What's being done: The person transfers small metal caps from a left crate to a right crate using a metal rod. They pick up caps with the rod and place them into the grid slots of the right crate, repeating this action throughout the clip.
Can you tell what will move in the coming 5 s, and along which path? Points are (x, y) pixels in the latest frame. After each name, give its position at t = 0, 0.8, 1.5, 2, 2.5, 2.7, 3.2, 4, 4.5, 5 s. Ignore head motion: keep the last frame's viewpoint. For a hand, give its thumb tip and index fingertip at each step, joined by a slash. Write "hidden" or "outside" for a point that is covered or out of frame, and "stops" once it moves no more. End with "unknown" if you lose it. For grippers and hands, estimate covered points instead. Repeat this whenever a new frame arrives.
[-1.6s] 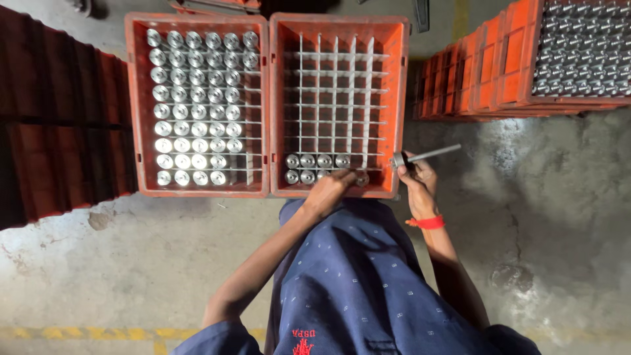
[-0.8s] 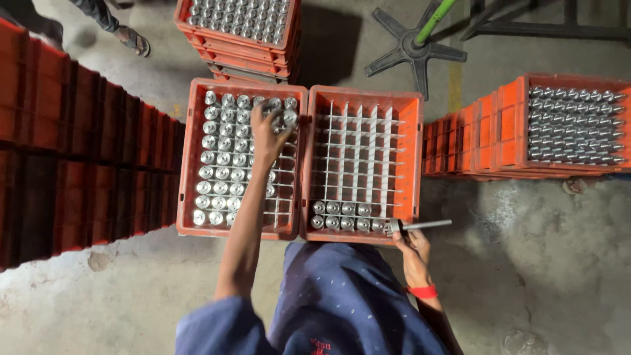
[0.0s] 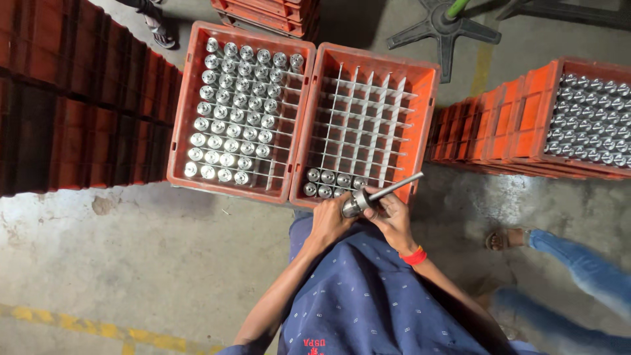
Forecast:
metal rod tool with pronged round head: (383, 192) (432, 195) (419, 188) (413, 183) (408, 183) (407, 183) (407, 184) (431, 211) (428, 224) (410, 224)
shiny metal cylindrical cap: (351, 207) (385, 210) stops
shiny metal cylindrical cap: (296, 61) (296, 61) (296, 61) (296, 61) (296, 61) (296, 61) (296, 61) (296, 61) (301, 70) (277, 80)
left hand: (358, 214)/(352, 201) (369, 213)/(378, 199) (334, 178)/(329, 170) (331, 180)/(328, 168) (329, 182)/(327, 169) (330, 182)/(326, 169) (330, 182)/(327, 170) (304, 82)/(299, 64) (305, 77)/(304, 66) (293, 94)/(276, 79)
right hand: (364, 211)/(367, 189) (413, 202)/(417, 190) (400, 196)/(402, 186) (394, 193)/(397, 179) (390, 192)/(392, 180) (390, 192)/(391, 182) (390, 193)/(391, 180) (411, 216)/(416, 205) (409, 229)/(415, 218) (392, 227)/(396, 217)

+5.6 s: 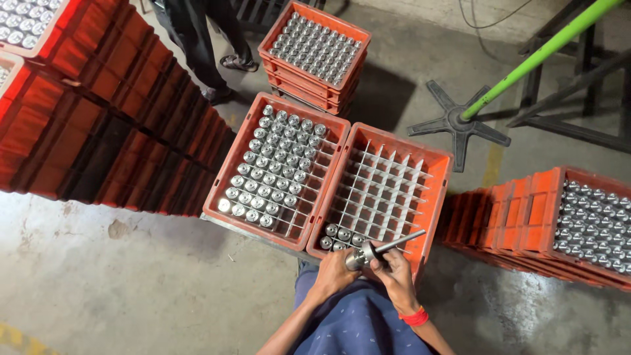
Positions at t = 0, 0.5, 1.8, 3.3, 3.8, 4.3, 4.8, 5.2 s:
metal rod tool with pronged round head: (388, 246) (398, 254) (414, 267) (404, 260) (421, 253) (426, 273) (415, 261) (408, 258)
shiny metal cylindrical cap: (355, 260) (359, 266) (340, 219) stops
shiny metal cylindrical cap: (290, 200) (290, 200) (290, 209) (371, 265) (355, 240) (353, 223) stops
shiny metal cylindrical cap: (296, 187) (296, 187) (296, 187) (296, 187) (296, 187) (298, 189) (300, 190) (327, 214)
left hand: (360, 273)/(356, 259) (365, 283)/(360, 262) (300, 216)/(290, 203) (371, 282)/(371, 263) (359, 257)/(351, 233) (309, 206)/(312, 191) (311, 194)/(300, 183) (348, 223)/(339, 223)
right hand: (372, 260)/(372, 242) (382, 268)/(381, 252) (394, 275)/(400, 262) (383, 272)/(387, 252) (400, 262)/(405, 246) (406, 279)/(411, 266) (395, 269)/(401, 254) (388, 267)/(392, 251)

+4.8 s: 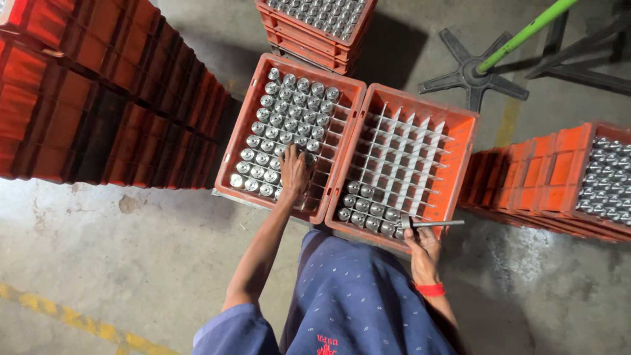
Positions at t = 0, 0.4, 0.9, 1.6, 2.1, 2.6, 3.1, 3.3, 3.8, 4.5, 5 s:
metal rod tool with pronged round head: (426, 224) (419, 221) (410, 222) (452, 229) (438, 231) (410, 204) (411, 221) (454, 222) (448, 242) (415, 230) (400, 234)
shiny metal cylindrical cap: (307, 159) (338, 184) (378, 231) (380, 198) stops
shiny metal cylindrical cap: (313, 145) (313, 145) (313, 145) (313, 145) (310, 145) (356, 212) (380, 236) (388, 209) (401, 201) stops
shiny metal cylindrical cap: (317, 132) (317, 132) (317, 132) (317, 132) (317, 132) (317, 132) (317, 132) (317, 132) (317, 132) (337, 176) (373, 240)
left hand: (317, 161)/(304, 150) (357, 190)/(347, 190) (379, 243)/(381, 224) (363, 205)/(375, 193) (318, 157)/(313, 138) (366, 220)/(362, 206) (383, 252)/(379, 230) (379, 225)/(377, 201) (329, 172)/(332, 163) (349, 181)/(349, 178) (373, 253)/(372, 237)
right hand: (405, 232)/(411, 217) (399, 231)/(402, 215) (393, 237)/(396, 215) (432, 234)/(435, 226) (420, 237)/(420, 227) (389, 220)/(392, 203) (395, 237)/(395, 220) (434, 229)/(437, 216) (428, 247)/(432, 234) (395, 239)/(399, 225) (381, 249)/(385, 228)

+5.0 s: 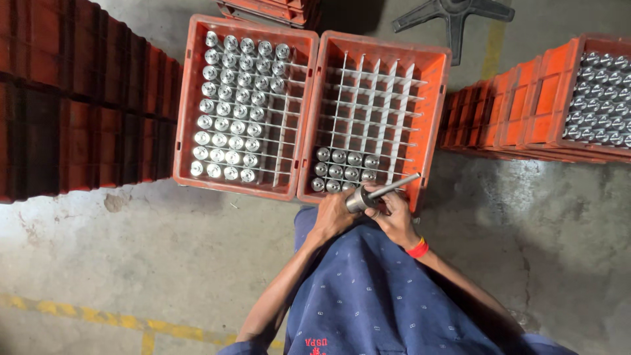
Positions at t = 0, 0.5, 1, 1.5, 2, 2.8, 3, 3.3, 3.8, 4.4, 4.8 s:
metal rod tool with pronged round head: (383, 191) (449, 179) (439, 196) (420, 197) (386, 180) (448, 189) (447, 202) (437, 204) (415, 192) (389, 188) (461, 177)
shiny metal cylindrical cap: (354, 203) (382, 180) (389, 178) stops
shiny metal cylindrical cap: (277, 84) (277, 84) (277, 84) (275, 107) (350, 196) (404, 182) stops
shiny metal cylindrical cap: (279, 68) (279, 68) (279, 68) (279, 68) (279, 68) (279, 68) (279, 68) (286, 65) (303, 128) (362, 205) (384, 169)
left hand: (359, 213)/(356, 197) (361, 196)/(384, 176) (282, 92)/(270, 72) (295, 112)/(279, 98) (354, 205)/(352, 189) (374, 199)/(388, 177) (312, 131)/(315, 115) (291, 66)/(286, 43) (322, 123)/(323, 125) (367, 220)/(368, 203) (372, 185)/(378, 159)
right hand: (365, 210)/(367, 187) (428, 187)/(433, 173) (419, 204)/(422, 189) (401, 205)/(403, 194) (366, 200)/(368, 177) (427, 194)/(432, 182) (426, 206)/(429, 193) (416, 211)/(421, 198) (392, 201)/(397, 187) (375, 211)/(374, 189) (439, 186)/(445, 170)

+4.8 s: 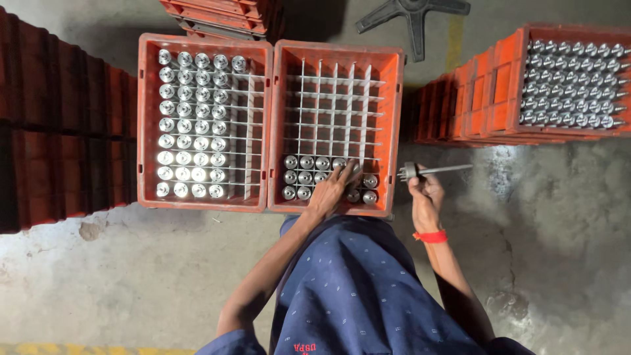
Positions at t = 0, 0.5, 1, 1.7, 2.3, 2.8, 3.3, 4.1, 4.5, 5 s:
metal rod tool with pronged round head: (430, 171) (419, 201) (412, 224) (363, 180) (422, 176) (410, 191) (382, 182) (364, 193) (406, 165) (398, 187)
shiny metal cylindrical cap: (239, 63) (239, 63) (243, 66) (324, 196) (357, 179) (368, 167) stops
shiny metal cylindrical cap: (217, 176) (217, 176) (217, 176) (217, 176) (217, 176) (217, 176) (203, 184) (331, 209) (310, 194) (284, 150)
left hand: (347, 187)/(350, 161) (255, 108)/(260, 89) (265, 75)/(247, 59) (333, 201)/(329, 191) (359, 190)/(354, 165) (303, 193)/(307, 176) (234, 179)/(217, 170) (342, 217)/(340, 199) (326, 196)/(306, 176) (283, 168)/(291, 149)
right hand: (410, 181)/(414, 165) (401, 209)/(405, 196) (394, 230)/(399, 217) (344, 197)/(346, 177) (403, 185)/(406, 172) (391, 200)/(394, 187) (364, 196)/(367, 181) (349, 213)/(349, 189) (387, 183)/(388, 166) (379, 199)/(382, 183)

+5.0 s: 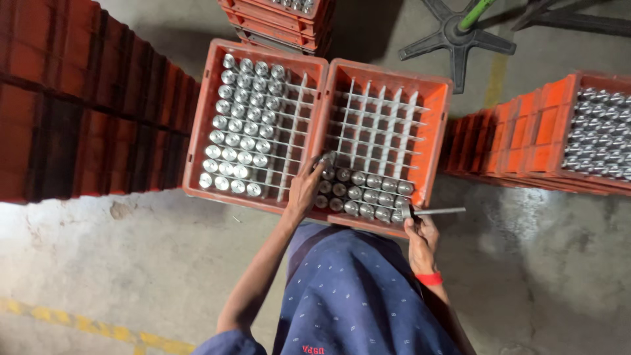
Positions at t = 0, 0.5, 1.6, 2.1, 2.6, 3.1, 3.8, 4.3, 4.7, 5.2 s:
metal rod tool with pronged round head: (427, 212) (403, 191) (398, 200) (443, 191) (426, 202) (409, 195) (401, 184) (403, 194) (439, 191) (416, 197)
shiny metal cylindrical cap: (253, 189) (244, 186) (363, 208) (343, 160) (337, 142) stops
shiny metal cylindrical cap: (260, 161) (260, 161) (260, 161) (260, 161) (265, 161) (269, 162) (340, 194) (364, 211) (347, 160) (357, 160)
left hand: (316, 177)/(327, 160) (269, 193)/(264, 180) (363, 219)/(361, 203) (331, 178)/(334, 148) (287, 164)/(288, 150) (277, 169)/(266, 155) (350, 202)/(347, 188) (370, 225)/(364, 206) (343, 175)/(352, 159) (281, 150)/(269, 135)
right hand: (406, 222)/(411, 206) (382, 202)/(387, 184) (377, 216)/(383, 193) (415, 202)/(424, 184) (405, 211)/(409, 199) (389, 206)/(395, 191) (379, 205)/(382, 184) (387, 211)/(388, 194) (416, 202)/(422, 189) (397, 207)/(403, 194)

